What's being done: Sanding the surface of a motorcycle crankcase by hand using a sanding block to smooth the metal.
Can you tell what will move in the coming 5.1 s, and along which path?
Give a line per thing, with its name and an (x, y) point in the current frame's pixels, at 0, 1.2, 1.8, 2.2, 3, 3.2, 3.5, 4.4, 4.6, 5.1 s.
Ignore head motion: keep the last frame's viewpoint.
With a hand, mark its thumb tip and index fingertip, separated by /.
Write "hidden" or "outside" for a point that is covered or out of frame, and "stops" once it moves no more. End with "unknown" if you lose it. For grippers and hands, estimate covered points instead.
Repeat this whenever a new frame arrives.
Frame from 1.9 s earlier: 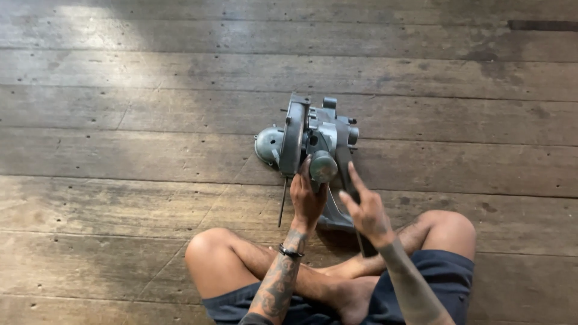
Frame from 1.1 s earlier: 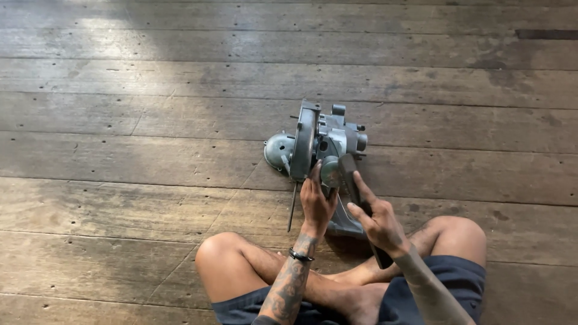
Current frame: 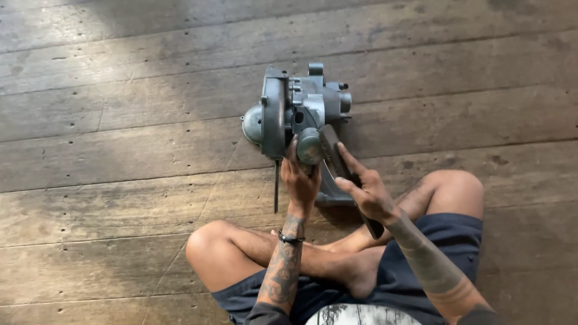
long dark flat sanding file: (351, 181) (345, 181) (350, 201) (326, 174) (355, 205) (343, 181) (332, 175) (359, 195) (339, 150) (343, 173)
left hand: (320, 156)/(297, 141) (323, 150)/(303, 135) (328, 150)/(300, 133) (323, 150)/(303, 134) (331, 147)/(302, 131) (331, 150)/(301, 132) stops
right hand: (334, 180)/(334, 142) (328, 179)/(327, 138) (337, 199)/(341, 160) (313, 174)/(313, 137) (345, 203)/(350, 166) (333, 179)/(335, 138) (323, 176)/(325, 136) (345, 192)/(353, 154) (324, 147)/(328, 102) (334, 174)/(337, 133)

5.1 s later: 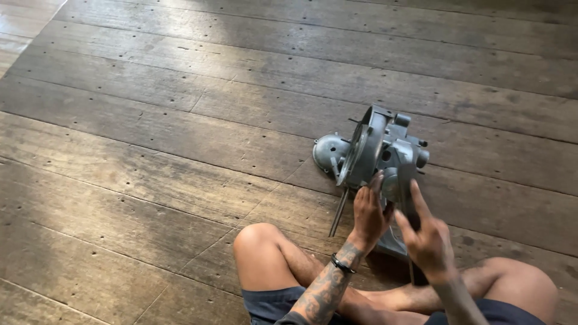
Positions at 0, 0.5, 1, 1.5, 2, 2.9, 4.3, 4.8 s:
long dark flat sanding file: (412, 221) (416, 254) (420, 269) (427, 265) (437, 264) (417, 242) (411, 224) (409, 230)
grey metal motorcycle crankcase: (381, 157) (382, 157) (391, 158) (400, 171) (399, 171) (389, 170) (386, 162) (386, 161)
left hand: (398, 198)/(380, 174) (398, 201)/(382, 175) (404, 207)/(392, 180) (407, 217)/(399, 190) (407, 211)/(392, 190) (398, 210)/(389, 185) stops
right hand: (401, 219)/(417, 182) (403, 247)/(420, 214) (408, 266)/(425, 233) (413, 261)/(428, 228) (419, 263)/(432, 229) (402, 237)/(415, 201) (398, 218)/(413, 185) (394, 221)/(411, 189)

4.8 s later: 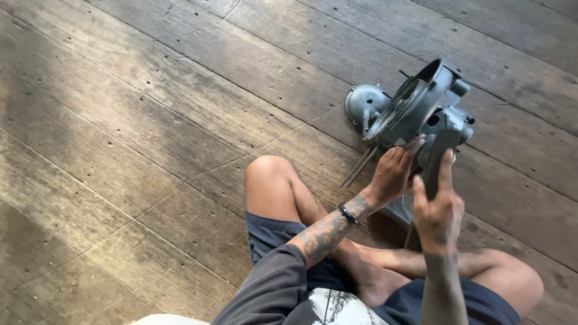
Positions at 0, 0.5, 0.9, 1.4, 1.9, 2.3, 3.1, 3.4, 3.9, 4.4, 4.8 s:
long dark flat sanding file: (430, 190) (426, 200) (418, 207) (427, 208) (426, 202) (433, 216) (446, 199) (438, 203) (431, 205) outside (486, 206)
left hand: (424, 169)/(420, 145) (421, 166)/(418, 141) (416, 168)/(413, 145) (418, 171)/(413, 141) (422, 168)/(416, 139) (424, 167)/(418, 140) (420, 166)/(409, 139) (423, 168)/(409, 141) (422, 169)/(409, 142) (419, 170)/(416, 142) (426, 170)/(415, 143)
right hand: (417, 179)/(447, 150) (413, 191)/(443, 161) (402, 202)/(431, 171) (418, 200)/(451, 171) (413, 195)/(442, 165) (419, 203)/(448, 174) (437, 190)/(463, 162) (428, 189)/(454, 163) (426, 194)/(447, 169) outside (486, 197)/(512, 164)

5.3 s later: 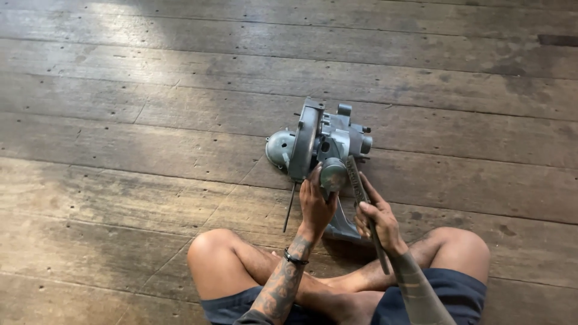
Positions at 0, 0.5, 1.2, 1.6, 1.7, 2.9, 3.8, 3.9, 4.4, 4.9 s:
long dark flat sanding file: (368, 214) (364, 207) (364, 207) (364, 211) (364, 204) (355, 222) (351, 228) (355, 229) (370, 231) (400, 249)
right hand: (364, 205)/(362, 174) (362, 195)/(363, 167) (362, 198)/(366, 172) (362, 201)/(366, 174) (362, 192)/(365, 165) (343, 223)/(352, 193) (337, 228)/(345, 199) (339, 227)/(348, 198) (355, 231)/(365, 201) (389, 247)/(404, 218)

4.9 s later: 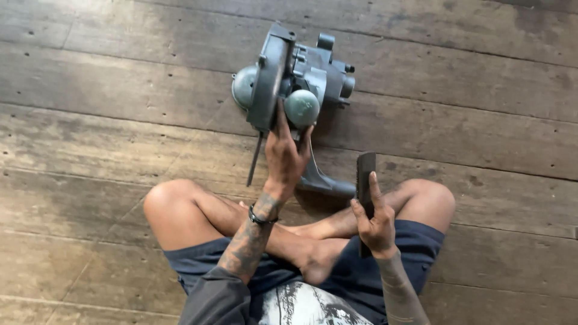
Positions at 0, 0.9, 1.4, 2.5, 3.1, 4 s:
long dark flat sanding file: (365, 205) (389, 202) (387, 200) (366, 185) (339, 148) (399, 214)
grey metal motorcycle crankcase: (294, 90) (331, 92) (331, 92) (307, 99) (305, 97) (303, 92)
left hand: (311, 129)/(282, 106) (305, 144)/(285, 117) (323, 126)/(294, 97) (341, 121)/(311, 90) (334, 118)/(317, 93) (338, 113)/(308, 81)
right hand: (354, 202)/(372, 174) (378, 195)/(393, 167) (377, 194)/(393, 167) (353, 181)/(374, 147) (322, 140)/(329, 100) (397, 203)/(413, 178)

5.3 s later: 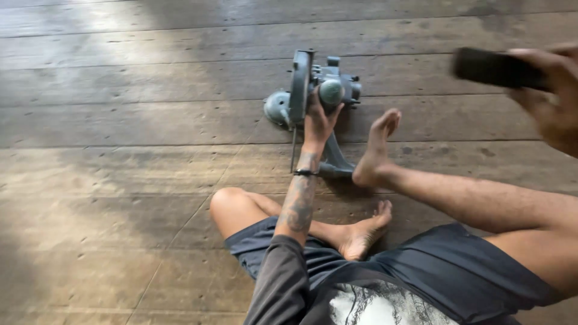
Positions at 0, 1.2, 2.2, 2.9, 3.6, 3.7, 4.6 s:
long dark flat sanding file: hidden (396, 62) (395, 64) (395, 63) (388, 70) (391, 72) (382, 80)
grey metal motorcycle crankcase: (316, 95) (329, 90) stops
left hand: (343, 102)/(321, 82) (352, 125)/(333, 95) (352, 125)/(332, 97) (352, 126)/(334, 100) (352, 126)/(332, 98) stops

